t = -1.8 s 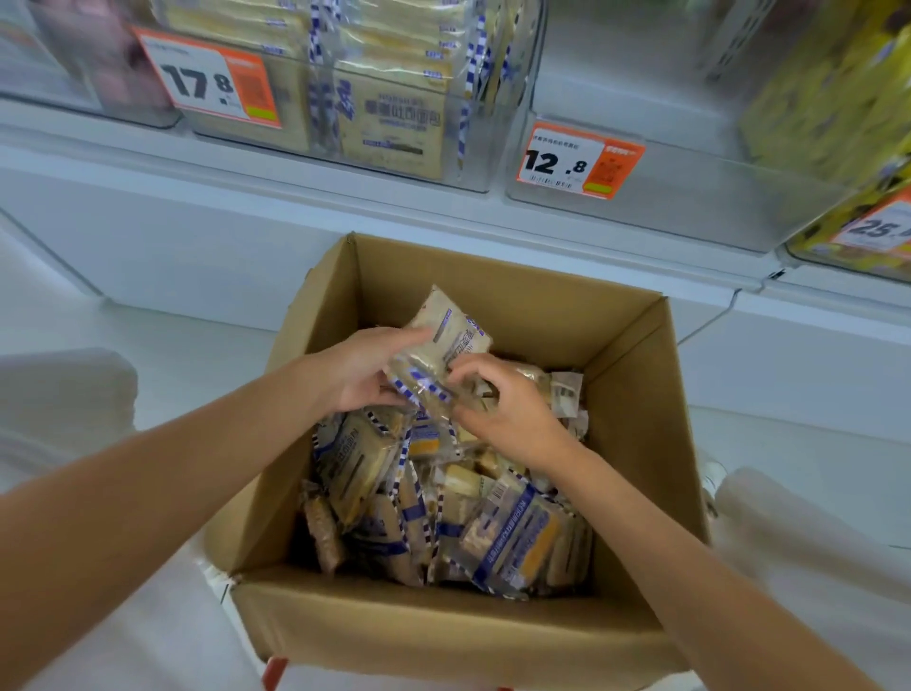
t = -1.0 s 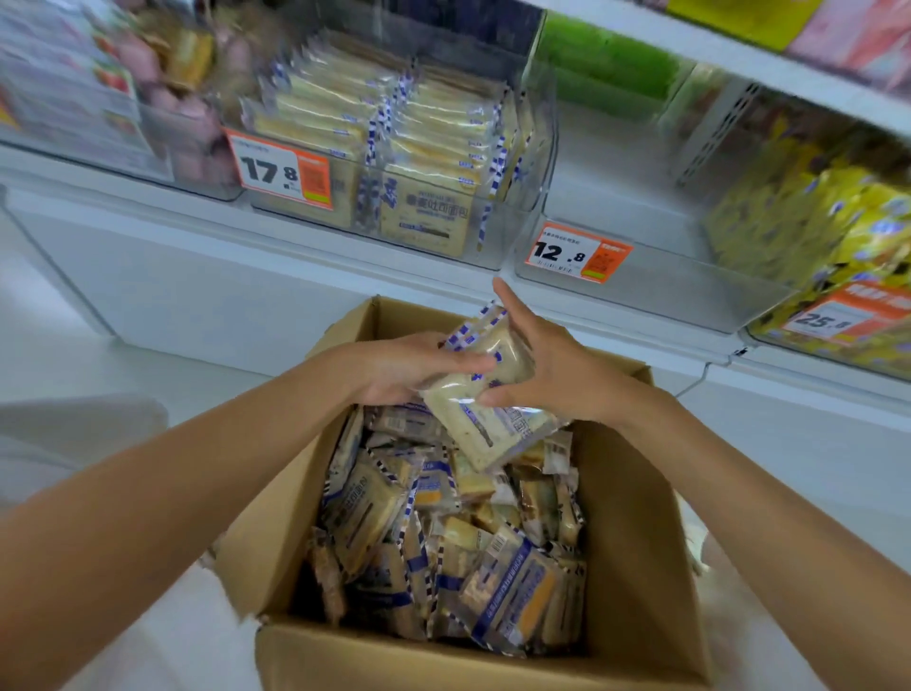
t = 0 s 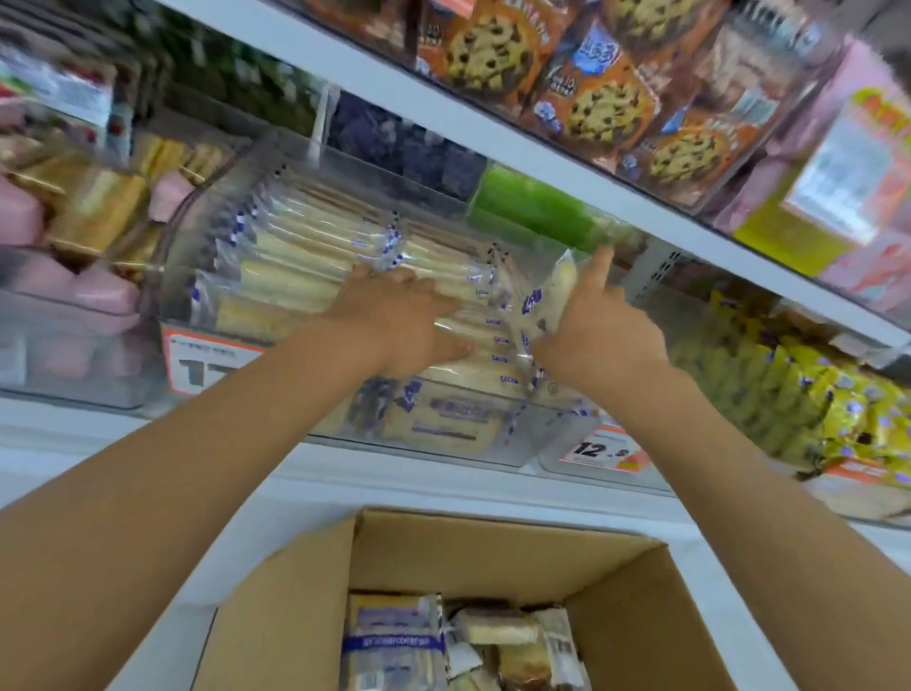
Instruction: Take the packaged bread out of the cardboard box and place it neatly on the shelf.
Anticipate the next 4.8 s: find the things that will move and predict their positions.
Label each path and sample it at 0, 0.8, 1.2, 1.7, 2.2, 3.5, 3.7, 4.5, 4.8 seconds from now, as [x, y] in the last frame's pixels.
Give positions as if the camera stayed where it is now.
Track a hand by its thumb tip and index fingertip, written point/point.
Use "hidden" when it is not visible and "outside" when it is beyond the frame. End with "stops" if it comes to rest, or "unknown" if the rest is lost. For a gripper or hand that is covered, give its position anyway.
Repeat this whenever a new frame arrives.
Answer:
blue-striped toast bread packet: [552, 306] [548, 389] [540, 386] [549, 393] stops
blue-striped toast bread packet: hidden hidden hidden hidden hidden outside [532, 676] [362, 649] [405, 634]
blue-striped toast bread packet: [394, 641] [394, 641] [394, 641] [394, 641] [394, 641] [394, 641] [394, 641] [408, 638] [470, 614]
left hand: [476, 340]/[465, 294] [472, 343]/[463, 290] [471, 345]/[455, 287] [475, 346]/[447, 289] [463, 683]/[456, 688] outside outside/[498, 680] [349, 687]/[333, 636] [403, 656]/[390, 609]
right hand: [540, 339]/[609, 241] [458, 306]/[488, 299] [462, 295]/[488, 276] [485, 306]/[500, 287] outside/[534, 660] [561, 663]/[565, 626] outside/[530, 653] [405, 676]/[431, 644] [500, 608]/[489, 617]

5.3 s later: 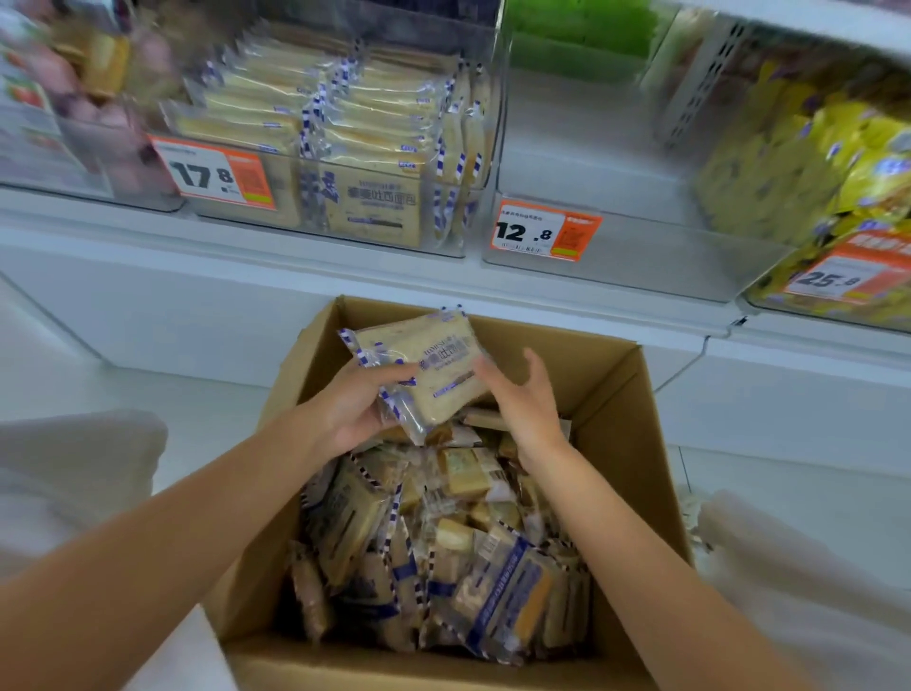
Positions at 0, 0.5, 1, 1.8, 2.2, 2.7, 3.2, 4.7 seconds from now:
blue-striped toast bread packet: [434, 370] [378, 236] [309, 7] outside outside [295, 3] stops
blue-striped toast bread packet: [346, 524] [346, 524] [346, 524] [346, 524] [346, 524] [346, 524] [346, 524] [360, 372]
left hand: [422, 374]/[429, 357] [304, 184]/[319, 226] [193, 31]/[191, 18] [195, 31]/[189, 21] [195, 31]/[191, 23] [205, 77]/[193, 71] [368, 377]/[361, 368] [341, 353]/[339, 352]
right hand: [469, 359]/[517, 340] [363, 221]/[399, 203] outside [262, 40]/outside [261, 46]/outside [309, 106]/[316, 96] [464, 434]/[462, 420] [440, 432]/[441, 418]

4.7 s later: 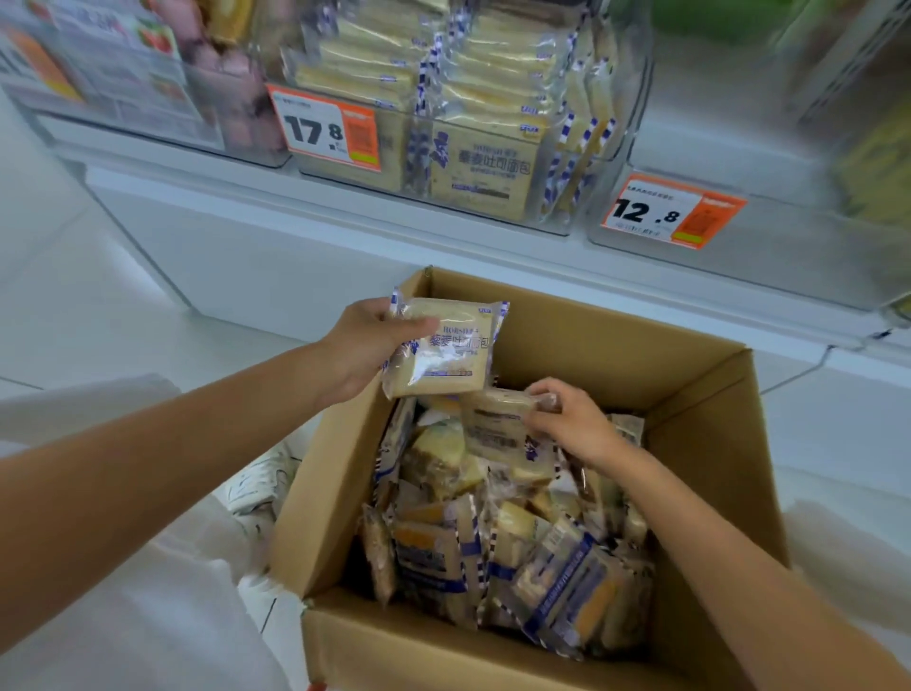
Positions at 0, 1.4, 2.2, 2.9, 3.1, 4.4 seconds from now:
blue-striped toast bread packet: [444, 346] [443, 307] hidden hidden hidden hidden
blue-striped toast bread packet: [507, 430] [504, 311] outside outside outside hidden
left hand: [435, 326]/[431, 325] [477, 282]/[482, 283] outside outside outside [465, 386]/[462, 377]
right hand: [521, 417]/[522, 402] [508, 320]/[518, 297] outside outside [379, 4]/outside [468, 425]/[468, 383]

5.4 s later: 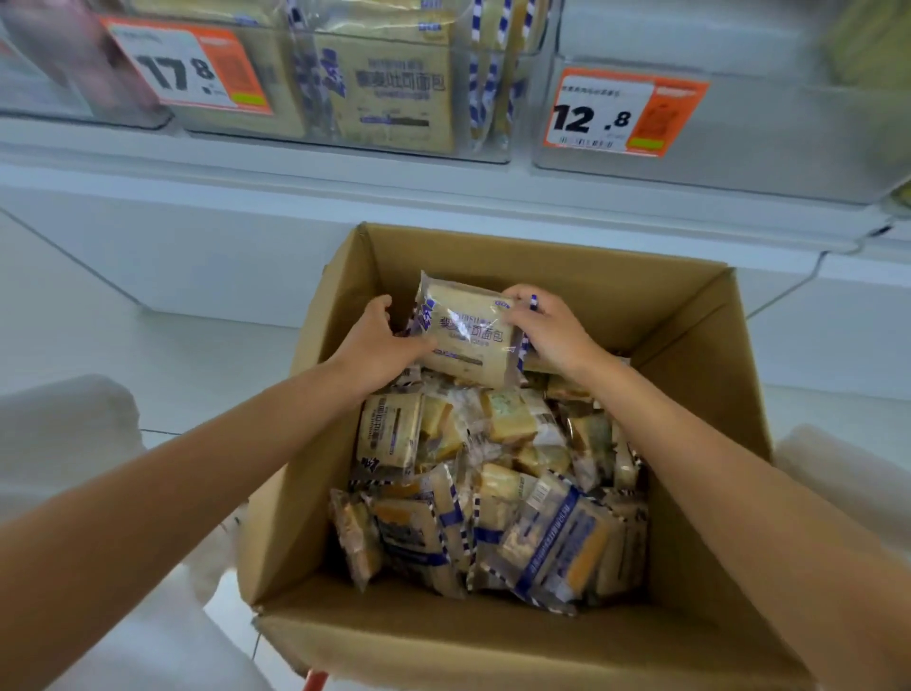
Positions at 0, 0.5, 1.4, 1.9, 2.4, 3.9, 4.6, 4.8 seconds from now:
blue-striped toast bread packet: [470, 331] [354, 329] [395, 279] hidden hidden hidden hidden hidden
blue-striped toast bread packet: [389, 432] [389, 432] [497, 284] [341, 180] outside outside stops
blue-striped toast bread packet: hidden hidden hidden hidden hidden hidden [512, 386] [493, 390]
left hand: [442, 339]/[401, 296] [342, 342]/[344, 326] [399, 257]/[407, 273] [308, 135]/[320, 165] outside [418, 323]/[400, 290] [543, 412]/[523, 398] [496, 407]/[504, 384]
right hand: [500, 318]/[490, 315] [421, 342]/[426, 350] [530, 309]/[541, 272] [352, 193]/[392, 165] outside [506, 346]/[505, 325] [530, 366]/[516, 383] [544, 360]/[550, 345]

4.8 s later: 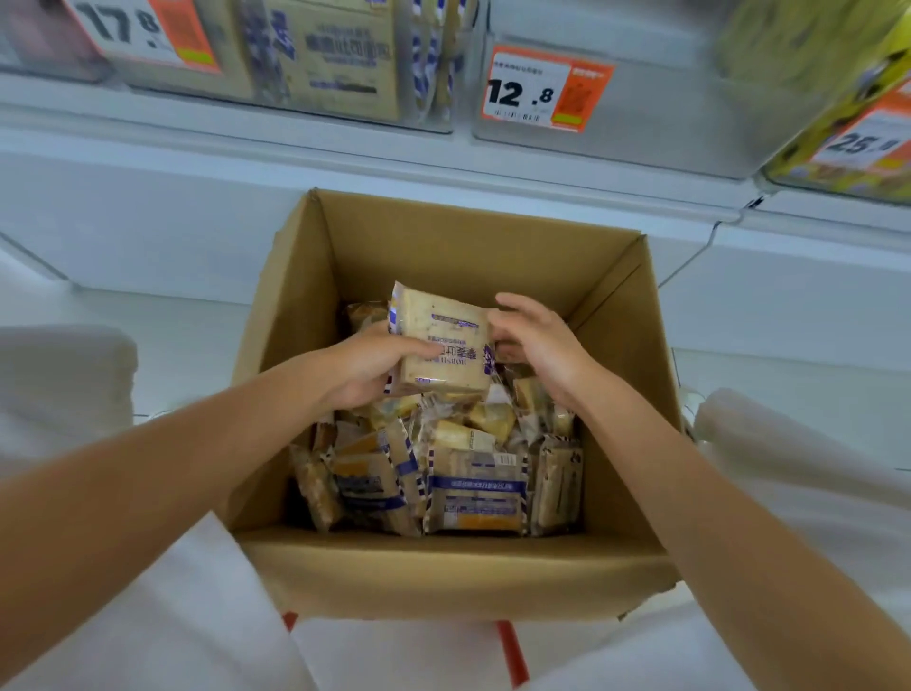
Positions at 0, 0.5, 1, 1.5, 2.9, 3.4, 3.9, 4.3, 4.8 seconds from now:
blue-striped toast bread packet: [441, 342] [418, 315] [331, 288] [329, 267] [363, 268] hidden hidden hidden hidden
blue-striped toast bread packet: hidden hidden hidden [461, 327] [431, 279] [387, 206] outside outside outside
left hand: [444, 355]/[452, 337] [405, 325]/[391, 303] [318, 287]/[316, 278] [327, 258]/[329, 248] [400, 296]/[410, 265] [315, 136]/[347, 207] outside outside outside
right hand: [486, 312]/[493, 303] [442, 342]/[466, 309] [420, 310]/[407, 327] [491, 296]/[484, 312] [437, 266]/[458, 260] [376, 164]/[431, 172] outside unknown

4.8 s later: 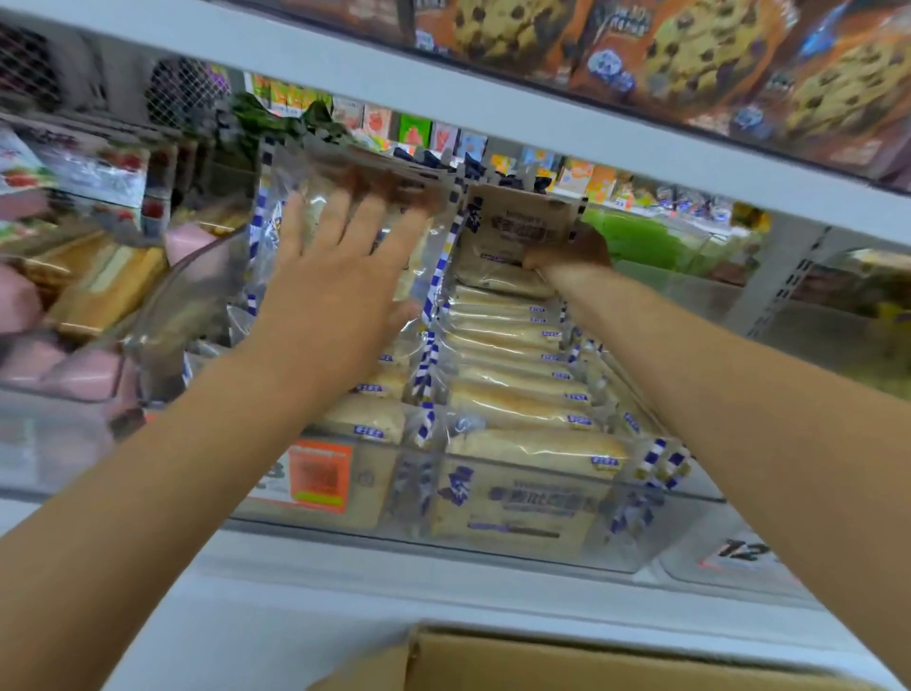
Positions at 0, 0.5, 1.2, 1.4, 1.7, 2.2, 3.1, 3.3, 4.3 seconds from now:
blue-striped toast bread packet: outside outside outside outside outside outside outside outside [631, 612]
left hand: [419, 294]/[414, 189] [422, 292]/[416, 187] [421, 315]/[426, 195] [409, 392]/[428, 332] outside outside outside outside [692, 637]/outside
right hand: [527, 254]/[546, 235] [485, 290]/[506, 203] [505, 331]/[514, 272] [544, 396]/[530, 372] outside outside outside outside [717, 681]/[713, 542]

